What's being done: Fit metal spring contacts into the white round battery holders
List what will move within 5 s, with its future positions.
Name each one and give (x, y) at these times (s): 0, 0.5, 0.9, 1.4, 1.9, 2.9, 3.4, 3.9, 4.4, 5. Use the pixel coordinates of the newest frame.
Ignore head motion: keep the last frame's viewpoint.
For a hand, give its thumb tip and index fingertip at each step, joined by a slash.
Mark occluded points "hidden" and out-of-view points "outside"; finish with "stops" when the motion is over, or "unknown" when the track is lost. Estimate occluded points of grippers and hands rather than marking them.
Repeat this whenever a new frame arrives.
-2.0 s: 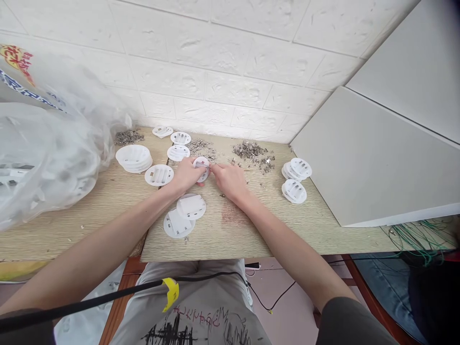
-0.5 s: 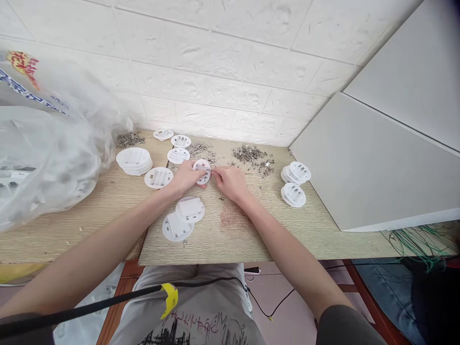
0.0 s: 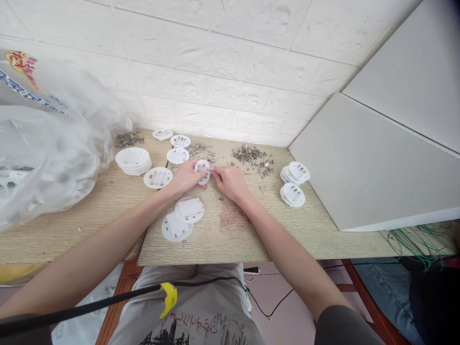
small metal rod tool: (212, 171) (212, 170) (212, 171) hidden hidden (223, 171) (224, 172) (226, 171) (225, 171) hidden
left hand: (206, 176)/(210, 172) (206, 176)/(209, 171) (207, 175)/(210, 170) (207, 176)/(210, 171) (207, 178)/(210, 173) (214, 167)/(214, 163) (215, 166)/(211, 163) (212, 164)/(211, 163) (209, 167)/(209, 166) (204, 176)/(204, 176)
right hand: (214, 172)/(214, 179) (214, 172)/(214, 179) (214, 172)/(213, 179) (215, 172)/(212, 178) (215, 174)/(212, 178) (213, 166)/(212, 167) (212, 165)/(209, 166) (213, 164)/(209, 165) (213, 165)/(208, 169) (220, 159)/(216, 161)

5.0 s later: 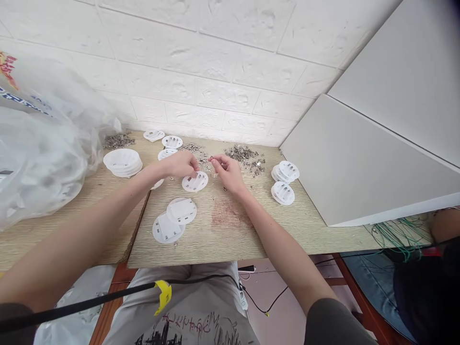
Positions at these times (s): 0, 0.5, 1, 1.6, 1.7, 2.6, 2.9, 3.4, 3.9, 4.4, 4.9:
white round battery holder: (195, 181) (190, 184) (190, 188) (191, 187) (194, 182) (205, 174) (203, 172) (202, 173) (197, 177) (187, 184) (182, 188)
left hand: (195, 176)/(196, 177) (191, 182)/(189, 178) (191, 183)/(194, 181) (191, 181)/(195, 180) (198, 177)/(199, 175) (211, 168)/(206, 166) (208, 168)/(203, 163) (204, 168)/(197, 160) (195, 171)/(196, 169) (186, 180)/(189, 180) (180, 183)/(187, 183)

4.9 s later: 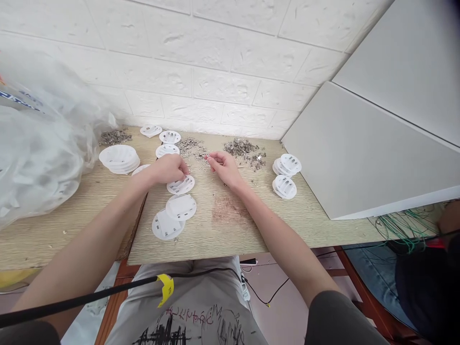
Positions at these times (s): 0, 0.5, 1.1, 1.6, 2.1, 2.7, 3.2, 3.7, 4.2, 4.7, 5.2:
white round battery holder: (181, 184) (180, 183) (179, 182) (192, 174) (213, 157) (298, 180) (290, 186) stops
small metal rod tool: hidden hidden hidden hidden hidden hidden hidden (319, 178) (319, 181) (324, 181) (244, 174)
left hand: (179, 179)/(186, 179) (179, 180)/(187, 177) (180, 179)/(187, 178) (190, 166)/(192, 166) (204, 160)/(202, 154) (202, 169)/(206, 171) (200, 171)/(205, 172) (201, 173)/(204, 176) (201, 175)/(204, 178) (203, 177)/(204, 181) (194, 203)/(195, 196)
right hand: (206, 157)/(204, 160) (203, 159)/(202, 162) (202, 161)/(201, 164) (200, 159)/(200, 164) (212, 152)/(216, 148) (299, 171)/(300, 172) (302, 182)/(302, 184) (304, 183)/(300, 185) (301, 180)/(304, 179) (316, 182)/(308, 178) (241, 184)/(233, 182)

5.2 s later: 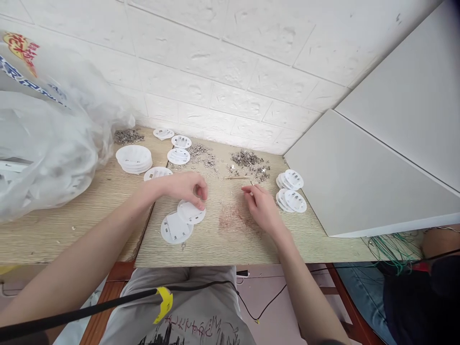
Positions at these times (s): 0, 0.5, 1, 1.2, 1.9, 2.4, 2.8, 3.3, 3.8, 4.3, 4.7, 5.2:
white round battery holder: (191, 211) (203, 201) (207, 195) (213, 188) (205, 171) (205, 175) (204, 175) (206, 177) (207, 181) (212, 180) stops
small metal rod tool: (252, 185) hidden hidden hidden hidden hidden (232, 165) (230, 166) (227, 167) (231, 166) stops
left hand: (203, 208)/(203, 202) (211, 211)/(215, 196) (210, 198)/(220, 196) (216, 191)/(224, 187) (206, 158)/(213, 161) (210, 168)/(215, 164) (212, 170)/(208, 164) (211, 175)/(206, 160) (217, 176)/(215, 175) (219, 172)/(208, 175) (219, 172)/(207, 174) (223, 170)/(214, 172)
right hand: (248, 194)/(240, 192) (231, 167)/(230, 167) (229, 167)/(229, 167) (233, 168)/(229, 168) (231, 165)/(225, 165) (230, 166)/(223, 166) (219, 171)/(215, 169) (217, 173)/(213, 172) (216, 174)/(210, 173) (217, 172)/(215, 174) stops

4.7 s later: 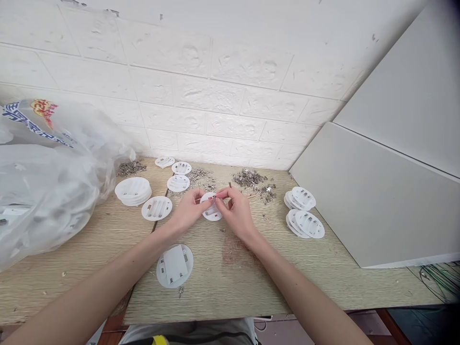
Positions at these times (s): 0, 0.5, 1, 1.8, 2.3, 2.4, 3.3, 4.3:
small metal rod tool: (231, 189) (231, 188) (229, 187) (230, 191) (236, 198) (236, 198) (230, 193) (228, 198)
left hand: (218, 198)/(206, 201) (221, 197)/(213, 199) (221, 198)/(209, 201) (218, 196)/(212, 199) (214, 196)/(205, 199) (213, 194)/(204, 198) (220, 201)/(216, 196) (219, 204)/(219, 206)

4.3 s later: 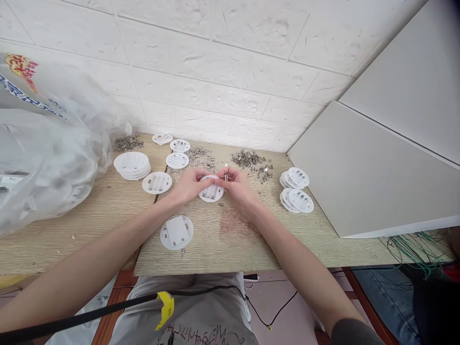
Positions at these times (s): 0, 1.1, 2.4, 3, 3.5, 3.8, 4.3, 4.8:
white round battery holder: (211, 189) (209, 187) (215, 172) (214, 176) (213, 174) (213, 174) (212, 177) (215, 173)
small metal rod tool: (226, 173) (225, 176) (233, 169) (222, 177) (217, 178) (217, 179) (219, 179) (221, 180)
left hand: (218, 180)/(217, 182) (217, 178)/(217, 179) (215, 166)/(219, 168) (215, 168)/(218, 172) (215, 166)/(217, 173) (214, 167)/(216, 172) (217, 172)/(216, 173) (216, 163)/(217, 171)
right hand: (211, 179)/(219, 178) (212, 178)/(215, 176) (229, 168)/(229, 157) (221, 178)/(217, 182) (219, 179)/(213, 182) (218, 179)/(212, 182) (218, 180)/(215, 186) (223, 182)/(217, 183)

